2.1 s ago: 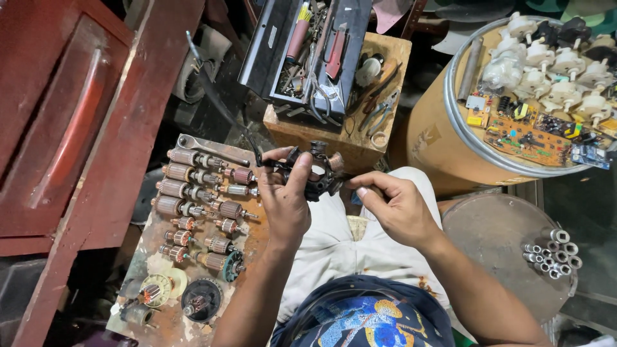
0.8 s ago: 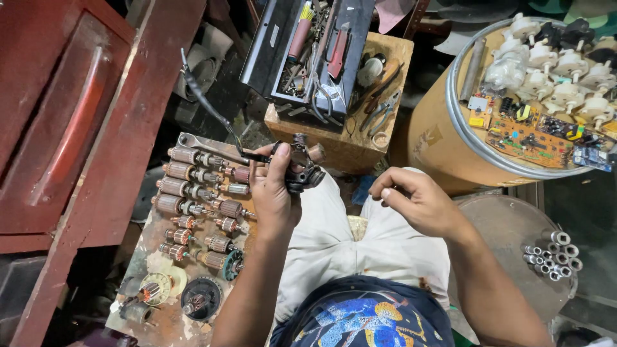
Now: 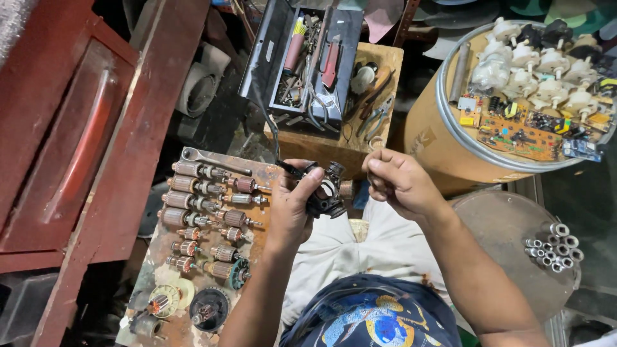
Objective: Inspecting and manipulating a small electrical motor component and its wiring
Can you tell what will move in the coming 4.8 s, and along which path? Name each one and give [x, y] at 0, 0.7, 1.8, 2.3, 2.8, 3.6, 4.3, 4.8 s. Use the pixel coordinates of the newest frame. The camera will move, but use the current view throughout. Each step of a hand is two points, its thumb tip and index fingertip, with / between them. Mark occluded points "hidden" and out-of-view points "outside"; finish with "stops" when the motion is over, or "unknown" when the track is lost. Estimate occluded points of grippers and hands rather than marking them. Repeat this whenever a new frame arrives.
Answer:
left hand: [316, 171]/[308, 166] [317, 165]/[308, 164] [324, 169]/[310, 165] [331, 184]/[317, 169] [326, 187]/[315, 171] [307, 157]/[321, 168] stops
right hand: [372, 162]/[365, 166] [370, 187]/[364, 186] [374, 163]/[365, 165] [396, 155]/[383, 157] [401, 155]/[389, 154] [343, 184]/[344, 176] [341, 179]/[350, 181] [347, 173]/[355, 181]

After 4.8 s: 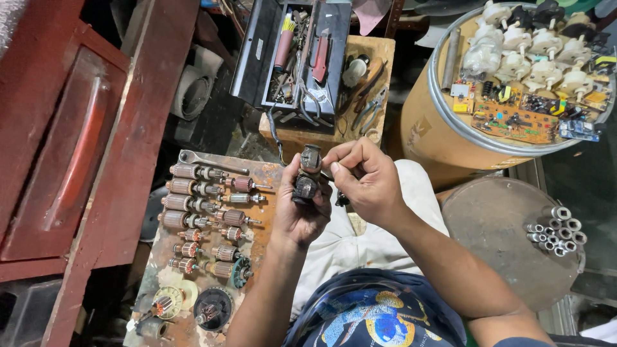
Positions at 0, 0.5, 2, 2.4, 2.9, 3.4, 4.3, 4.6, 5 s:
black stator with copper coils and cable: [309, 176] [316, 187] [299, 177] [312, 184] [296, 176] [294, 176] [300, 180] [301, 179] [295, 176]
left hand: [296, 155]/[312, 163] [296, 158]/[309, 170] [289, 160]/[279, 158] [304, 169]/[292, 166] [283, 160]/[273, 159] [282, 159]/[272, 158] [280, 161]/[281, 162] [280, 160]/[282, 164] [272, 157]/[285, 162]
right hand: [332, 167]/[340, 175] [348, 148]/[358, 153] [358, 187]/[369, 183] [354, 153]/[363, 154] [363, 195]/[362, 185] [356, 218]/[351, 219] [373, 165]/[367, 176] [373, 170]/[369, 174] [406, 123]/[425, 108]

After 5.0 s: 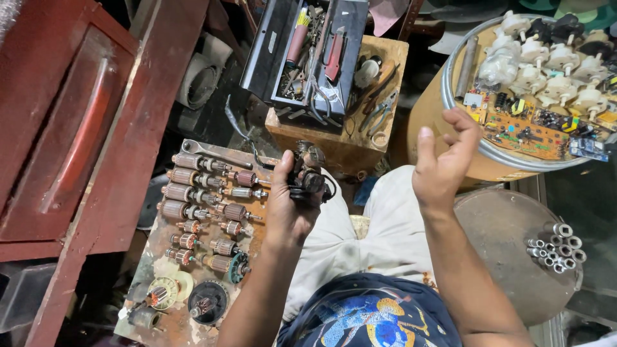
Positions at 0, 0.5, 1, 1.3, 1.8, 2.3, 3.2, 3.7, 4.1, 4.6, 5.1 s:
black stator with copper coils and cable: [308, 173] [318, 174] [316, 179] [317, 179] [328, 186] [317, 183] [320, 183] [315, 177] [319, 185] stops
left hand: [286, 153]/[298, 158] [299, 153]/[306, 163] [295, 167]/[284, 165] [291, 161]/[305, 165] [318, 168]/[307, 165] [300, 162]/[296, 161] [308, 164]/[299, 160] [306, 161]/[296, 157] [309, 165]/[300, 161] stops
right hand: [425, 127]/[446, 114] [343, 178]/[340, 171] [342, 181]/[339, 178] [341, 177]/[338, 174] [371, 154]/[364, 157] [365, 177]/[359, 178] [363, 165]/[359, 166] [389, 205]/[382, 210] [362, 165]/[356, 166] [377, 205]/[369, 207] [402, 143]/[406, 134]

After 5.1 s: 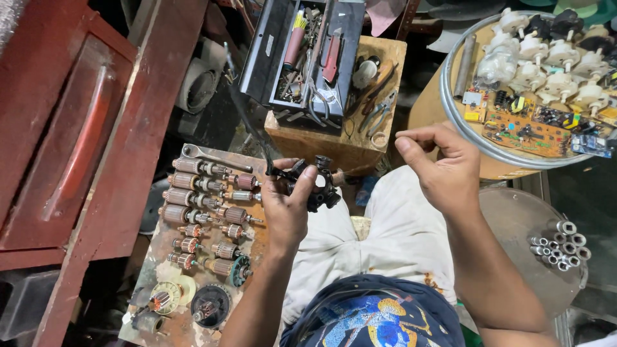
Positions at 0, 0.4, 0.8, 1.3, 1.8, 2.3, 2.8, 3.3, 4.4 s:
left hand: [311, 169]/[297, 163] [316, 170]/[298, 161] [313, 172]/[297, 163] [324, 174]/[305, 164] [308, 166]/[293, 160] [305, 166]/[296, 161] [301, 161]/[290, 158] [313, 166]/[302, 162] [291, 160]/[292, 160]
right hand: [400, 143]/[404, 133] [371, 155]/[374, 139] [365, 165]/[372, 146] [349, 183]/[343, 171] [351, 186]/[345, 183] [362, 165]/[356, 164] [376, 203]/[371, 211] [370, 159]/[363, 161] [360, 191]/[357, 189]

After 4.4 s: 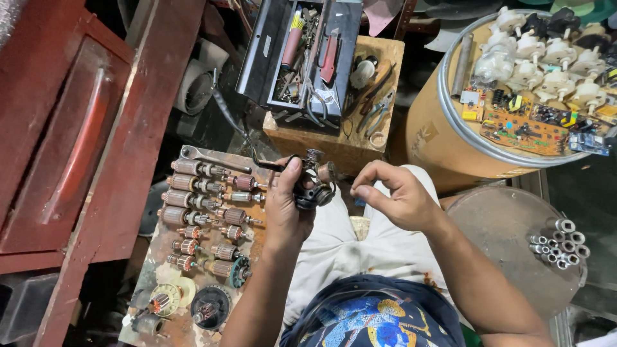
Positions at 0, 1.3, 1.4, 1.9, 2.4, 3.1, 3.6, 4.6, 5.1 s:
black stator with copper coils and cable: [309, 180] [317, 179] [312, 177] [323, 186] [323, 189] [328, 192] [313, 181] [331, 195] [316, 185]
left hand: [291, 161]/[291, 161] [306, 163]/[298, 161] [299, 160]/[292, 160] [314, 170]/[304, 166] [313, 171]/[303, 167] [322, 172]/[311, 167] [297, 162]/[291, 160] [328, 179]/[314, 171] [302, 165]/[297, 161]
right hand: [360, 191]/[356, 189] [382, 187]/[377, 187] [373, 202]/[367, 203] [375, 170]/[371, 168] [358, 163]/[351, 159] [369, 156]/[365, 155] [367, 201]/[360, 200] [377, 158]/[373, 158] [365, 189]/[358, 187]

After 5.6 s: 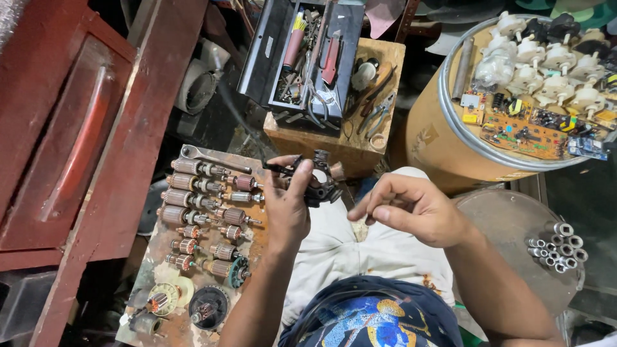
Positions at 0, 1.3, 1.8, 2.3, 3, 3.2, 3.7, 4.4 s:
black stator with copper coils and cable: [315, 178] [330, 195] [322, 190] [310, 176] [314, 179] [322, 186] [311, 178] [318, 181]
left hand: [306, 162]/[297, 159] [328, 178]/[314, 169] [313, 170]/[307, 165] [297, 160]/[289, 158] [303, 163]/[294, 159] [309, 168]/[302, 165] [293, 162]/[288, 161] [303, 161]/[302, 162]
right hand: [379, 212]/[373, 212] [386, 157]/[380, 157] [371, 176]/[366, 175] [368, 204]/[361, 202] [377, 210]/[371, 209] [370, 180]/[365, 179] [381, 179]/[391, 169] [354, 190]/[347, 167]

